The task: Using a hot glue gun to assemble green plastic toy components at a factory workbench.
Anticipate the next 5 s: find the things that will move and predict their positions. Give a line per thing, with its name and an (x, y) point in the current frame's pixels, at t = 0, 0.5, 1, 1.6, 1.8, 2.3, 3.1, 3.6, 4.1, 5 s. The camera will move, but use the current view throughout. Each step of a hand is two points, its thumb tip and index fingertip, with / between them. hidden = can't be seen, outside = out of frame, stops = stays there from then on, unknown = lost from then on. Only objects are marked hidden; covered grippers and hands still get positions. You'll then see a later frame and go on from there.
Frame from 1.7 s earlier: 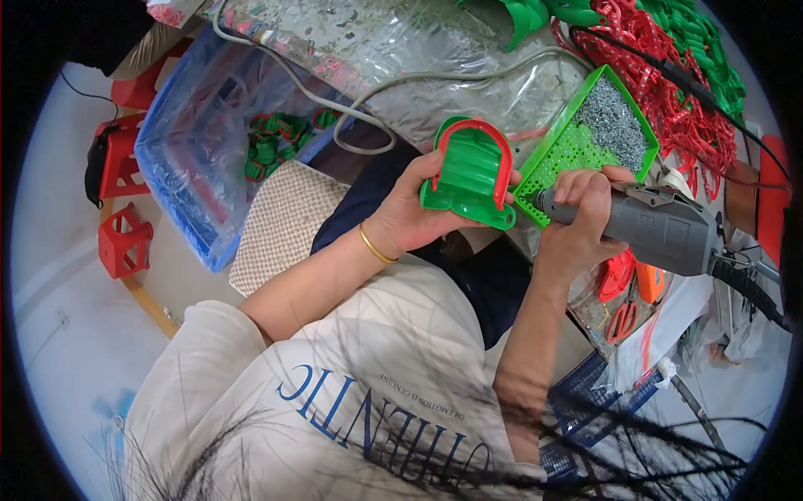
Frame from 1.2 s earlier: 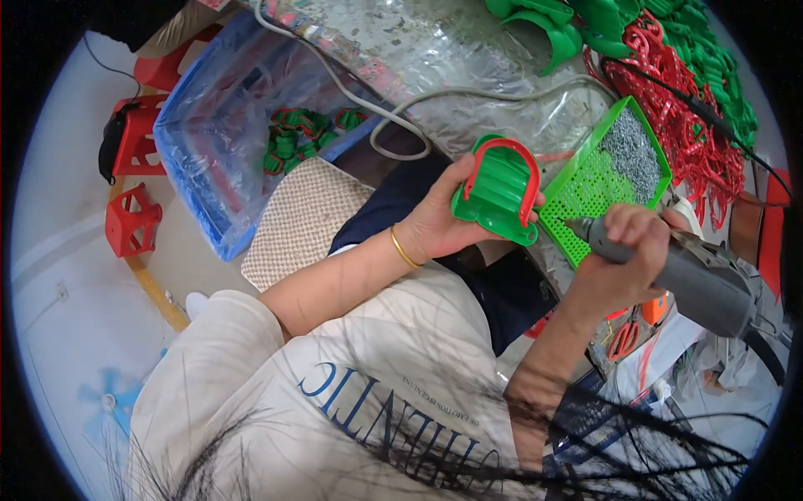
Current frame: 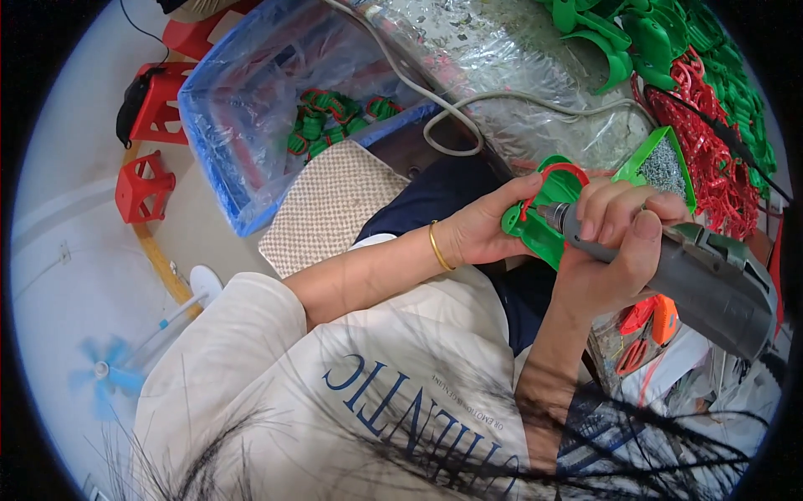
grey electric screwdriver: (678, 269) (706, 318) (764, 330) hidden hidden hidden hidden hidden hidden hidden
green toy jaw with red teeth: (545, 210) (495, 200) hidden hidden hidden hidden hidden hidden hidden hidden
green plastic toy jaw: hidden hidden outside outside (476, 3) (538, 17) (604, 299) (638, 260) (619, 252) (608, 220)
left hand: (536, 171)/(574, 180) (486, 159)/(521, 157) (334, 100)/(325, 83) outside (463, 16)/(452, 13) (488, 29)/(485, 16) (587, 211)/(604, 254) (602, 234)/(615, 207) (586, 183)/(620, 206) (568, 172)/(610, 188)
right hand: (643, 214)/(654, 191) (747, 380)/(768, 310) (761, 308)/(764, 261) (730, 342)/(750, 320) (686, 301)/(707, 285) (579, 232)/(604, 194) (624, 285)/(623, 261) (585, 263)/(580, 248) (705, 243)/(710, 234) (727, 342)/(727, 333)

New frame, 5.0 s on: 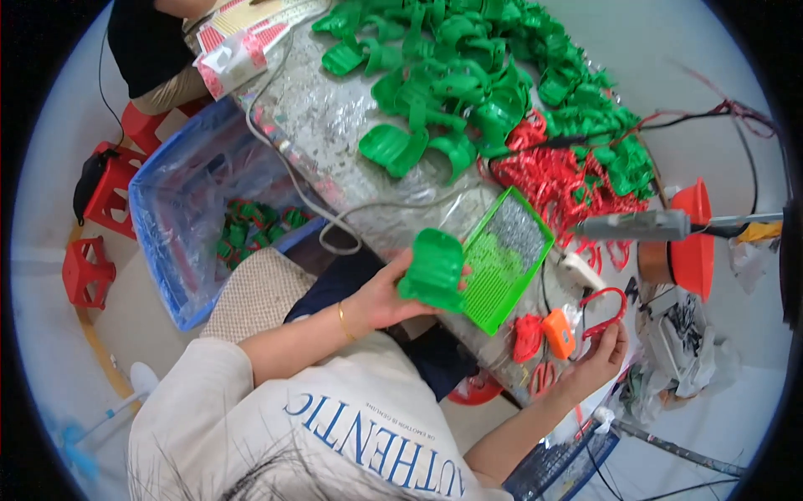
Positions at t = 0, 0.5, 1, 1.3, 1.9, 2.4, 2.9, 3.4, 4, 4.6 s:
grey electric screwdriver: (634, 227) (634, 227) (634, 227) (634, 227) (634, 227) (634, 227) (634, 227) (634, 227) (575, 311) (537, 277)
green plastic toy jaw: (434, 269) (458, 301) (451, 300) (452, 299) (456, 304) (451, 305) (441, 312) (434, 307) (435, 331) (431, 325)
red toy teeth strip: (606, 307) (463, 276) (466, 276) (481, 292) (477, 300) (471, 290) (466, 286) (454, 283) (453, 308) (451, 304)
left hand: (413, 248)/(456, 250) (435, 271)/(473, 283) (435, 272)/(469, 279) (440, 282)/(467, 261) (451, 305)/(468, 264) (456, 320)/(468, 267) (435, 291)/(466, 289) (421, 285)/(461, 295) (427, 310)/(457, 329) (422, 308)/(455, 326)
right hand: (612, 324)/(611, 318) (485, 302)/(491, 290) (494, 301)/(495, 298) (493, 299)/(493, 292) (486, 302)/(487, 298) (481, 302)/(483, 299) (475, 311)/(487, 288) (567, 305)/(584, 296) (595, 369)/(585, 315) (517, 253)/(523, 246)

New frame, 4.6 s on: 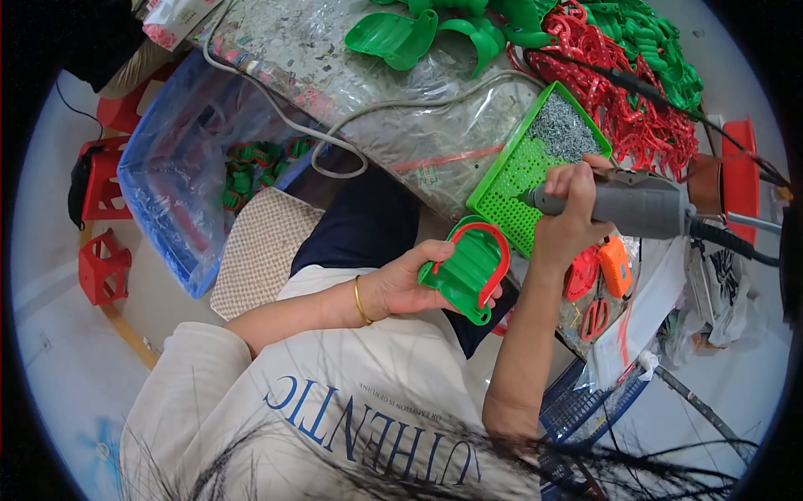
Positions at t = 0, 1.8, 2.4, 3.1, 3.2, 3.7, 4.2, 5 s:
grey electric screwdriver: (621, 204) (623, 264) (645, 235) (604, 193) (606, 192) (647, 231) (614, 314) (601, 335)
red toy teeth strip: (491, 233) (488, 233) (487, 233) (483, 227) (483, 226) (481, 224) (479, 218) (479, 227)
left hand: (452, 242)/(497, 261) (454, 246)/(492, 254) (452, 242)/(492, 257) (448, 234)/(490, 253) (447, 233)/(490, 252) (449, 232)/(489, 253) (444, 226)/(487, 246) (445, 240)/(483, 247)
right hand: (579, 164)/(586, 156) (587, 222)/(598, 204) (614, 193)/(623, 177) (568, 157)/(574, 152) (568, 156)/(574, 151) (619, 188)/(625, 171) (581, 285)/(588, 253) (568, 311)/(582, 290)

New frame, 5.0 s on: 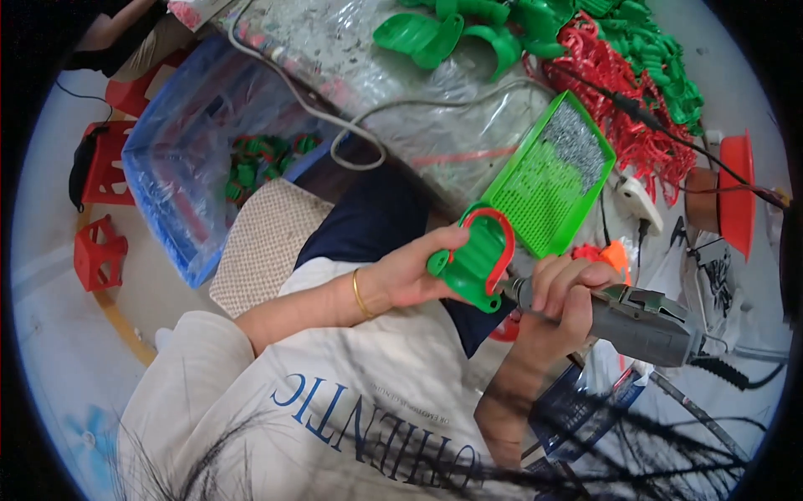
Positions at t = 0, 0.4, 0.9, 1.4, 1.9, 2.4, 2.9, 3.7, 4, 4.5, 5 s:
grey electric screwdriver: (615, 318) (646, 214) (622, 200) (616, 198) (598, 255) (567, 257) (546, 266) (723, 216) (720, 224) (749, 182) (749, 182)
green plastic toy jaw: (476, 257) (471, 251) (467, 246) (465, 245) (466, 245) (467, 252) (465, 257) (354, 180) (277, 164) hidden hidden
red toy teeth strip: (496, 219) (492, 214) (487, 210) (486, 209) (487, 206) (483, 208) (480, 211) (364, 140) (276, 139) hidden hidden
left hand: (464, 229)/(497, 239) (464, 225)/(500, 247) (457, 217)/(495, 239) (453, 215)/(492, 236) (455, 208)/(496, 227) (457, 212)/(491, 223) (458, 218)/(488, 230) (332, 155)/(381, 158) (246, 154)/(273, 139) (330, 196)/(336, 191) (334, 214)/(339, 205)
right hand: (587, 292)/(600, 272) (618, 176)/(625, 171) (593, 165)/(597, 162) (592, 165)/(600, 164) (582, 211)/(588, 180) (538, 208)/(543, 182) (533, 216)/(533, 221) (690, 177)/(690, 156) (710, 200)/(712, 175) (584, 239)/(594, 227) (525, 244)/(528, 239)

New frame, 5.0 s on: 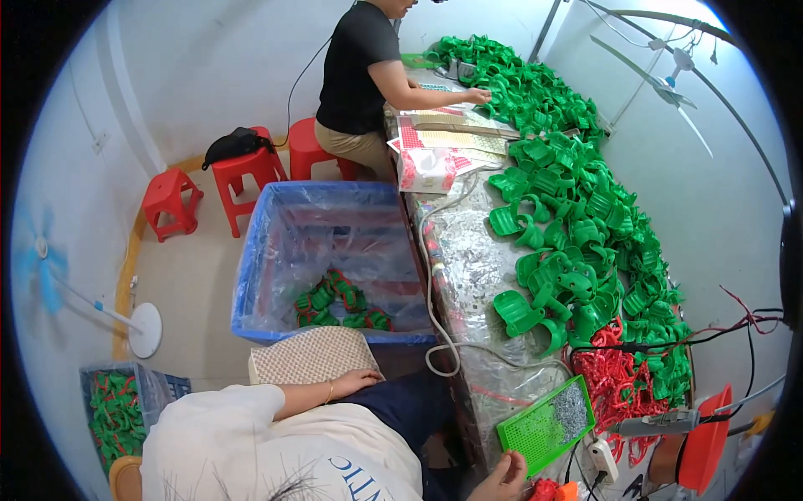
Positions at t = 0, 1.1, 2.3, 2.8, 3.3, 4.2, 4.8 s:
green plastic toy jaw: hidden hidden hidden hidden (622, 396) (646, 391) (642, 425)
left hand: (376, 382)/(381, 379) (398, 379)/(402, 373) (429, 419)/(436, 409) (450, 449)/(458, 441) (439, 455)/(447, 446) (435, 450)/(443, 439) (448, 445)/(458, 435)
right hand: (513, 455)/(513, 457) (519, 432)/(522, 431) (549, 472)/(551, 473) (619, 428)/(618, 427) (626, 401)/(628, 406) (639, 399)/(636, 401) (635, 440)/(643, 442)

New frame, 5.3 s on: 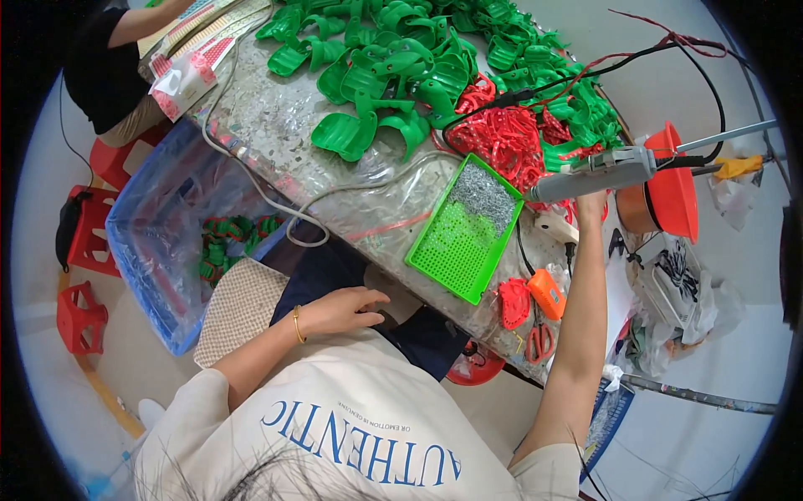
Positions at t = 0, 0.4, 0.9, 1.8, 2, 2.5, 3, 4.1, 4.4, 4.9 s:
green plastic toy jaw: (563, 158) (565, 152) (582, 251) (425, 331) (410, 318) (414, 295) (402, 287) (402, 274) stops
red toy teeth strip: hidden hidden hidden (459, 283) (491, 280) (431, 273) (425, 282) (428, 269) (429, 270) (422, 263)
left hand: (380, 320)/(386, 301) (376, 312)/(383, 294) (379, 315)/(391, 304) (420, 304)/(448, 318) (395, 291)/(435, 294) (395, 272)/(428, 278) (380, 257)/(422, 266) (392, 286)/(409, 234) (392, 288)/(409, 233) (402, 300)/(409, 236)
right hand: (576, 170)/(583, 169) (583, 166)/(589, 158) (605, 254)/(603, 245) (462, 299)/(454, 278) (501, 282)/(505, 258) (465, 267)/(466, 249) (462, 289)/(450, 270) (441, 270)/(442, 265) (438, 269)/(440, 268) (434, 271)/(437, 270)

